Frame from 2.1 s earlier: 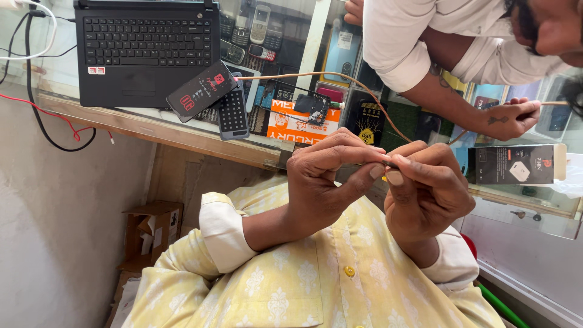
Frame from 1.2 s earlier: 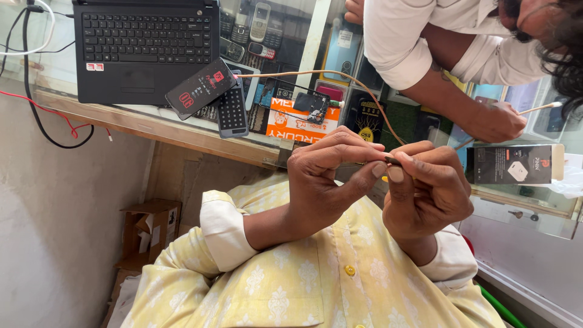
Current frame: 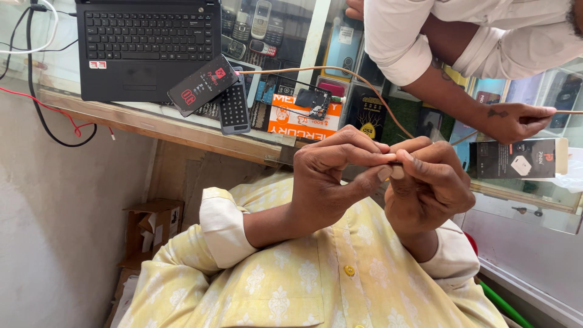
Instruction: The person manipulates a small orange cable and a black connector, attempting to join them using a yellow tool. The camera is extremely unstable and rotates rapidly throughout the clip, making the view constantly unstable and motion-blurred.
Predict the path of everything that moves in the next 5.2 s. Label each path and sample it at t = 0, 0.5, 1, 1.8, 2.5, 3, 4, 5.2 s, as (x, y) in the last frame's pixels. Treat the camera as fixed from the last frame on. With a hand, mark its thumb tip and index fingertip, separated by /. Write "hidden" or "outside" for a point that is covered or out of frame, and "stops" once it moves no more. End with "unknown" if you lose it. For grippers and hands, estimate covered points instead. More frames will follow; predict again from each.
small black connector piece: (394, 164) (392, 164) (395, 164) (397, 161) (394, 164) (408, 150) (409, 159) (383, 162)
yellow plastic pry tool: hidden (387, 180) (386, 183) (387, 188) (389, 196) (398, 187) (409, 177) hidden
left hand: (385, 173)/(385, 164) (382, 173)/(385, 164) (383, 175)/(381, 167) (368, 162)/(377, 158) (369, 165)/(379, 166) (365, 160)/(375, 162) (368, 169)/(373, 165) (368, 164)/(374, 159)
right hand: (392, 166)/(404, 156) (390, 167)/(400, 159) (401, 171)/(406, 160) (399, 169)/(407, 158) (397, 173)/(404, 162) (415, 161)/(412, 150) (388, 168)/(387, 161) (392, 170)/(397, 163)

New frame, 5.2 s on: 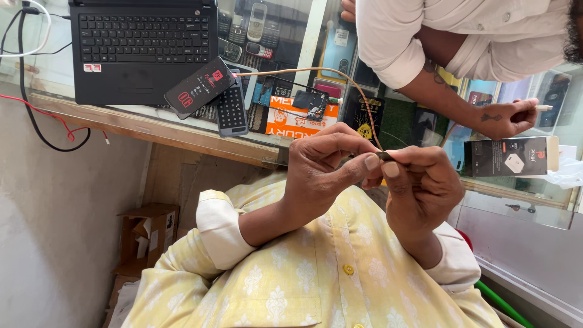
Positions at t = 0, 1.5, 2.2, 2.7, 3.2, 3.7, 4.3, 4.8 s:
small black connector piece: (384, 157) (406, 151) (410, 159) (413, 158) (408, 147) (402, 143) (392, 142) (399, 144)
left hand: (370, 159)/(375, 154) (393, 158)/(395, 147) (399, 165)/(398, 151) (404, 164)/(403, 150) (401, 156)/(399, 143) (395, 155)/(393, 143) (384, 152)/(385, 141) (382, 149)/(387, 141)
right hand: (393, 165)/(398, 158) (414, 159)/(421, 154) (412, 169)/(423, 163) (419, 168)/(426, 160) (411, 157)/(419, 148) (408, 150)/(410, 144) (402, 150)/(400, 144) (408, 157)/(410, 148)

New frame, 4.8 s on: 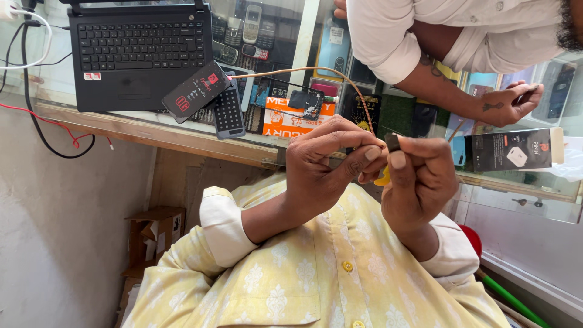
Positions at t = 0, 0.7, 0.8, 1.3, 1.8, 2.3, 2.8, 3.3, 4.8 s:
small black connector piece: (392, 142) (405, 143) (402, 145) (393, 152) (398, 144) hidden hidden hidden (334, 95)
yellow plastic pry tool: (383, 177) (409, 151) (408, 151) (406, 155) (403, 148) (397, 148) (391, 148) (384, 149) (333, 131)
left hand: (372, 149)/(377, 140) (379, 151)/(375, 145) (377, 149)/(372, 146) (369, 150)/(366, 147) (371, 149)/(369, 145) (371, 146)/(371, 135) (367, 141)/(369, 132) (349, 119)/(347, 114) (319, 108)/(317, 98)
right hand: (401, 155)/(403, 146) (392, 152)/(396, 145) (388, 152)/(392, 147) (378, 154)/(384, 147) (384, 146)/(389, 142) (385, 143)/(381, 139) (381, 148)/(376, 142) (374, 146)/(367, 120) (343, 103)/(343, 103)

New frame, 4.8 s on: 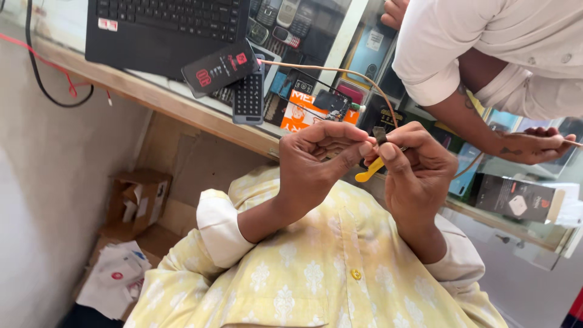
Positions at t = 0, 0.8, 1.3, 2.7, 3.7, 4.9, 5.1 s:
small black connector piece: (380, 135) (364, 114) (375, 100) (380, 123) (373, 118) (385, 136) (383, 135)
yellow plastic pry tool: (370, 170) (350, 144) (355, 135) (373, 119) hidden (377, 123) (359, 131)
left hand: (362, 146)/(362, 134) (350, 120)/(353, 98) (358, 113)/(360, 82) (360, 123)/(362, 103) (358, 129)/(342, 76) (365, 145)/(352, 128) (362, 144)/(355, 131)
right hand: (388, 146)/(387, 145) (370, 128)/(373, 123) (378, 116)/(386, 111) (371, 130)/(391, 128) (371, 128)/(381, 127) (382, 136)/(390, 139) (378, 138)/(387, 139)

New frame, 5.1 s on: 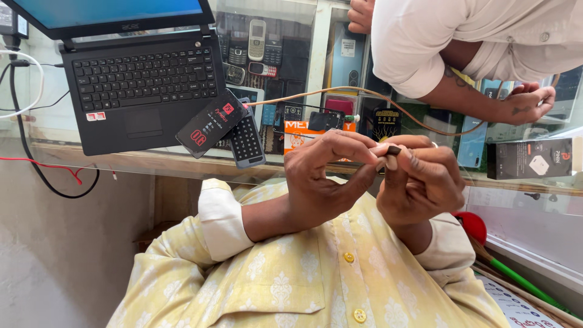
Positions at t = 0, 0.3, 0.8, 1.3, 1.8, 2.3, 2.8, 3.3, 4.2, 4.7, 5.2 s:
small black connector piece: (394, 150) (391, 149) (388, 147) (384, 141) (382, 138) (387, 139) (392, 145) (397, 147) (382, 132) (383, 137) (379, 136)
yellow plastic pry tool: (371, 151) (352, 167) (382, 165) (375, 159) (349, 164) (348, 170) hidden hidden (372, 165) (368, 179) (367, 172)
left hand: (377, 163)/(368, 154) (376, 160)/(366, 151) (372, 156)/(360, 144) (368, 154)/(354, 143) (367, 151)/(355, 144) (372, 158)/(363, 152) (382, 159)/(354, 176) (387, 160)/(345, 185) (376, 154)/(339, 175) (376, 155)/(378, 140) (374, 155)/(373, 146)
right hand: (389, 152)/(398, 152) (389, 156)/(401, 150) (389, 159)/(399, 149) (387, 157)/(404, 148) (381, 144)/(389, 146) (381, 147)/(391, 146) (380, 152)/(395, 157) (387, 153)/(401, 162) (379, 151)/(388, 142) (383, 153)/(393, 146) (380, 152)/(389, 142)

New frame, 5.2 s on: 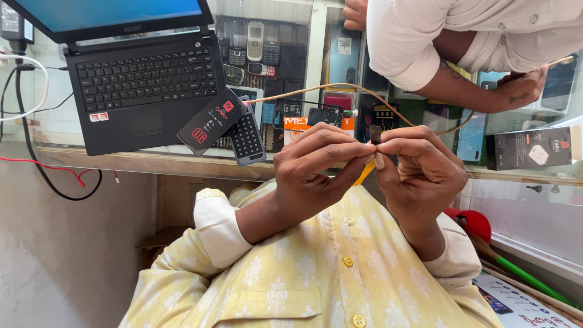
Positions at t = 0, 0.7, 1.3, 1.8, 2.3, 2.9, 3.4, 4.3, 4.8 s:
small black connector piece: (375, 135) (376, 138) (372, 133) (374, 128) (368, 133) (337, 116) (360, 97) (355, 96) (356, 92)
yellow plastic pry tool: (364, 173) (362, 180) (364, 177) (363, 173) (366, 170) (336, 147) (348, 124) (353, 125) hidden
left hand: (370, 154)/(368, 145) (362, 160)/(368, 151) (358, 152)/(364, 144) (366, 148)/(362, 139) (364, 151)/(362, 143) (335, 126)/(333, 126) (324, 101)/(328, 98) (318, 81)/(325, 81) (336, 88)/(340, 88)
right hand: (377, 151)/(386, 141) (377, 155)/(382, 152) (371, 149)/(382, 141) (372, 146)/(383, 137) (372, 150)/(380, 143) (341, 130)/(350, 124) (359, 106)/(361, 90) (365, 97)/(361, 93) (361, 96)/(368, 96)

